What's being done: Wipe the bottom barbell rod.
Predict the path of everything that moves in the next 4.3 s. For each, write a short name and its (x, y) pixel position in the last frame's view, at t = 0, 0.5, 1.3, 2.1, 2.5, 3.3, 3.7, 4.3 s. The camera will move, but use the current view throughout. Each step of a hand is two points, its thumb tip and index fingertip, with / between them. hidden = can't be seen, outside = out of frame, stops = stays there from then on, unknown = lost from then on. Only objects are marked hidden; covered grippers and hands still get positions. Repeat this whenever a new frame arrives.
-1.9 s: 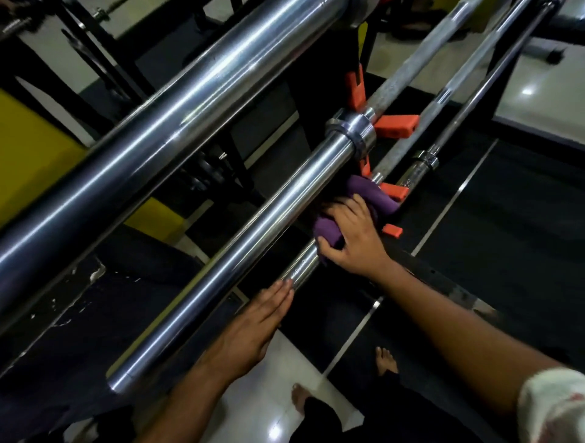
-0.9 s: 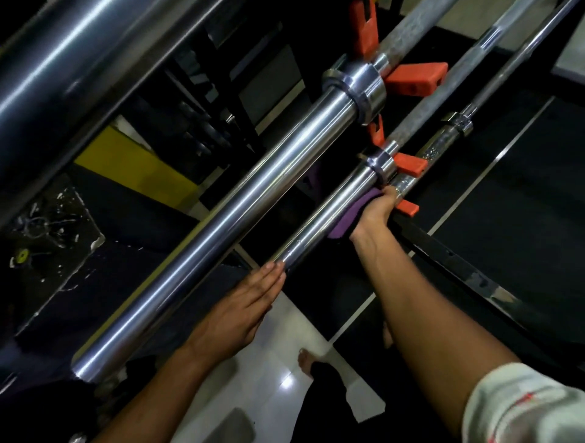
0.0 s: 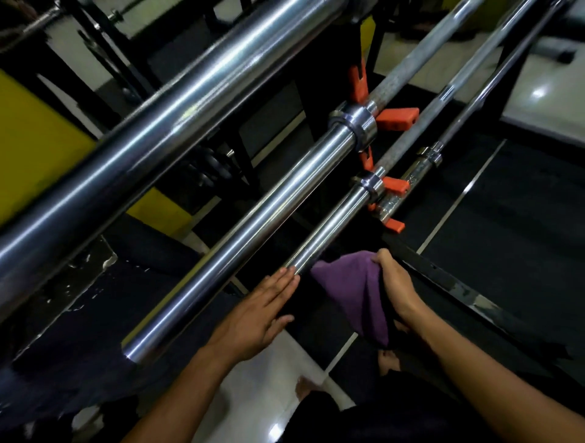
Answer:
purple cleaning cloth: (356, 290) (307, 340) (321, 242) (298, 269) (297, 269) (287, 280) (269, 302) (308, 395)
left hand: (294, 314)/(297, 273) (291, 302)/(302, 281) (231, 277)/(241, 227) (231, 274)/(241, 227) (221, 291)/(232, 242) (216, 283)/(231, 242) (217, 284)/(231, 243) (292, 395)/(309, 320)
right hand: (373, 252)/(360, 272) (302, 352)/(309, 314) (274, 277)/(290, 255) (274, 292)/(283, 264) (273, 281)/(274, 254) (220, 328)/(237, 290) (224, 347)/(229, 312) (299, 358)/(291, 339)

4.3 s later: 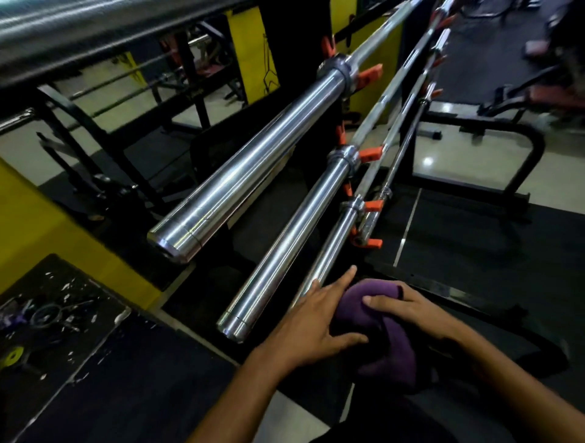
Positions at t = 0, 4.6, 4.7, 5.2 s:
purple cleaning cloth: (379, 329) hidden (305, 348) (269, 410)
left hand: (366, 334)/(361, 277) (292, 257)/(296, 220) stops

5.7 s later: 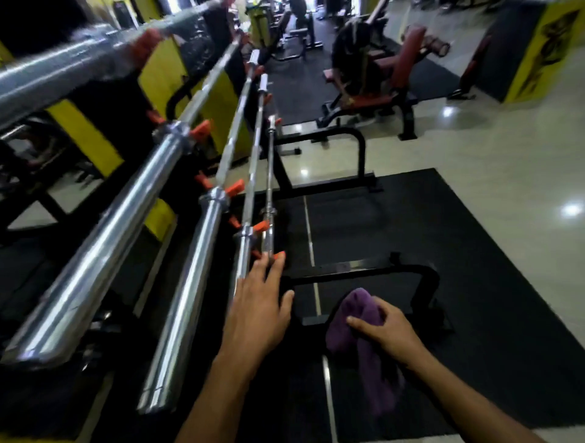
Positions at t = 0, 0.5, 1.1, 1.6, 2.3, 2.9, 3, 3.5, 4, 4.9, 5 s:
purple cleaning cloth: (366, 345) (566, 342) outside outside (459, 144) (376, 126) (362, 121) (319, 116) (289, 102) (270, 123) (271, 119)
left hand: (290, 289)/(278, 249) (448, 309)/(442, 295) (487, 245)/(481, 242) (478, 191)/(470, 190) (412, 172)/(402, 172) (358, 157)/(350, 159) (346, 151)/(338, 154) (299, 127)/(292, 128) (265, 110)/(257, 103) stops
right hand: (348, 324)/(352, 312) (563, 345)/(570, 334) outside (580, 190)/outside (452, 142)/(455, 144) (374, 126)/(377, 121) (361, 123)/(363, 118) (315, 113)/(314, 115) (284, 97)/(287, 101) (268, 122)/(267, 120) (269, 117)/(268, 114)

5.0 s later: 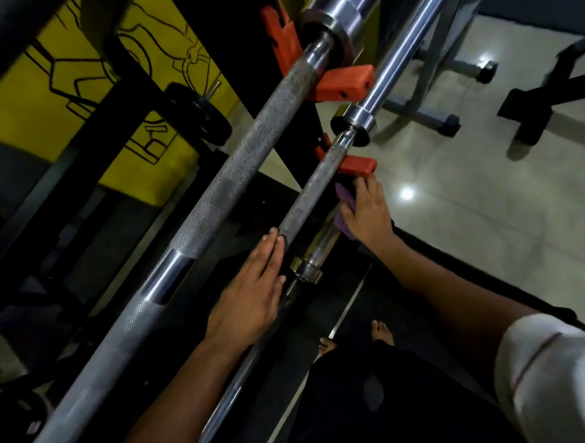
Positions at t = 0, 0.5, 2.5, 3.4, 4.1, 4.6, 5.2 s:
purple cleaning cloth: (346, 210) (333, 229) (354, 228) (316, 262) (313, 287) (298, 309) (252, 363)
left hand: (280, 275)/(277, 237) (278, 277)/(278, 238) (267, 270)/(275, 234) (238, 321)/(247, 283) (200, 381)/(209, 345) stops
right hand: (345, 204)/(352, 180) (330, 224)/(331, 212) (331, 240)/(329, 238) (291, 279)/(296, 264) (321, 283)/(319, 273) (304, 298)/(299, 292) (219, 394)/(234, 368)

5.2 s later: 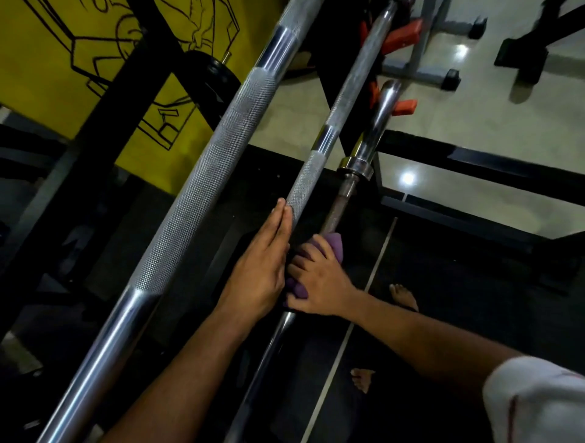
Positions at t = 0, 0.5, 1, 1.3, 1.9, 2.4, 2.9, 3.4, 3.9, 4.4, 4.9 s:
purple cleaning cloth: (315, 263) (335, 234) (336, 220) (363, 240) (347, 200) (333, 213) (317, 254) (336, 264) (347, 342) (296, 297) (283, 307)
left hand: (282, 249)/(288, 204) (279, 250)/(286, 206) (282, 247)/(287, 205) (282, 247)/(286, 205) (282, 245)/(286, 205) (284, 245)/(286, 205) (286, 246)/(287, 207) (265, 432)/(261, 395) outside outside/(219, 441) outside/(227, 431)
right hand: (288, 293)/(297, 272) (299, 252)/(312, 238) (315, 210)/(328, 207) (371, 230)/(358, 225) (347, 185)/(325, 200) (333, 193)/(336, 201) (313, 234)/(312, 238) (336, 272)/(338, 259) (347, 344)/(352, 319) (299, 310)/(300, 274) (261, 328)/(285, 308)

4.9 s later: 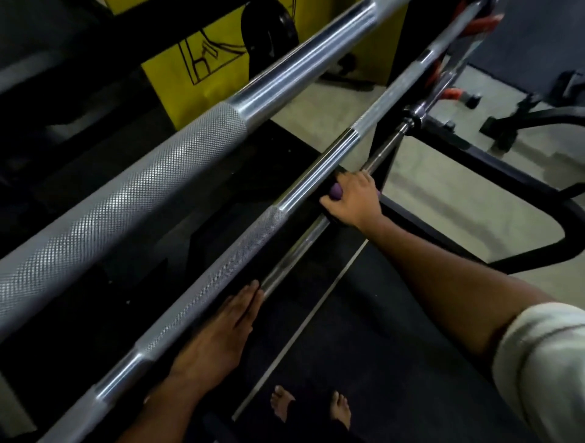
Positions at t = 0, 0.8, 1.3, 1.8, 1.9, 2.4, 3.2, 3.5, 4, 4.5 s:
purple cleaning cloth: (342, 189) (343, 199) (274, 261) (338, 203) (338, 246) (412, 315) (398, 306) (406, 281) (394, 245) (337, 205)
left hand: (244, 328)/(254, 288) (238, 332)/(252, 289) (244, 328)/(256, 288) (248, 324)/(254, 290) (245, 326)/(250, 291) (354, 323)/(357, 307) (428, 242)/(427, 210) (386, 269)/(377, 271) (282, 239)/(290, 193) (262, 249)/(268, 207)
right hand: (319, 199)/(335, 197) (328, 196)/(341, 191) (268, 281)/(278, 258) (336, 211)/(340, 199) (341, 242)/(346, 226) (463, 377)/(431, 299) (391, 285)/(384, 242) (419, 273)/(410, 262) (408, 236)/(384, 233) (362, 190)/(338, 190)

